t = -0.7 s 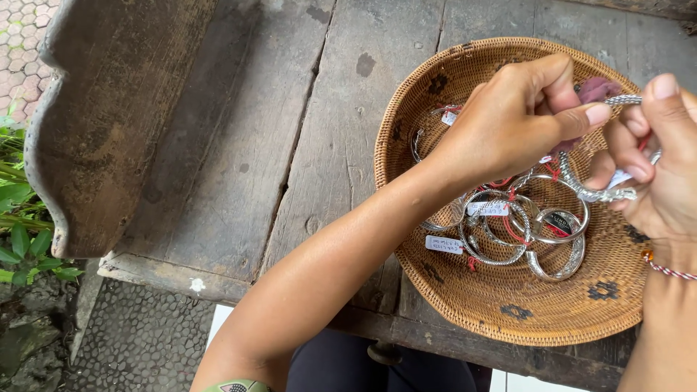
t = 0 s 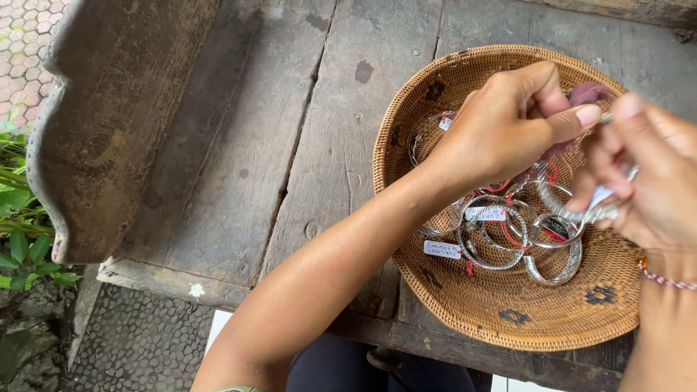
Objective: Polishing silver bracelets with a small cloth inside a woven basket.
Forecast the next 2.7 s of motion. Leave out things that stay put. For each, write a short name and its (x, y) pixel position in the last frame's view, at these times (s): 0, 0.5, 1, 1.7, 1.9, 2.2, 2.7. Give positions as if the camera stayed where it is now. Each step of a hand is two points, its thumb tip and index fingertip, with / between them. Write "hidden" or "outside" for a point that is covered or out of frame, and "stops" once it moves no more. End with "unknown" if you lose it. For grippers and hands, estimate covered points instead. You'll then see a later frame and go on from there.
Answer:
twisted silver bracelet: (588, 170) (611, 149) (576, 179) (581, 171) (583, 134) (565, 163) (566, 175)
small purple cloth: (580, 107) (580, 108) (577, 112) (581, 126) (568, 85) (581, 90) (580, 101)
left hand: (594, 113)/(553, 128) (602, 113)/(555, 128) (599, 110)/(554, 128) (596, 132)/(573, 139) (576, 94)/(554, 100) (592, 101)/(560, 114) (600, 101)/(562, 127)
right hand: (623, 101)/(607, 148) (678, 84)/(639, 131) (615, 106)/(600, 156) (627, 99)/(587, 128) (664, 83)/(597, 113) (593, 116)/(565, 141) (576, 126)/(557, 156)

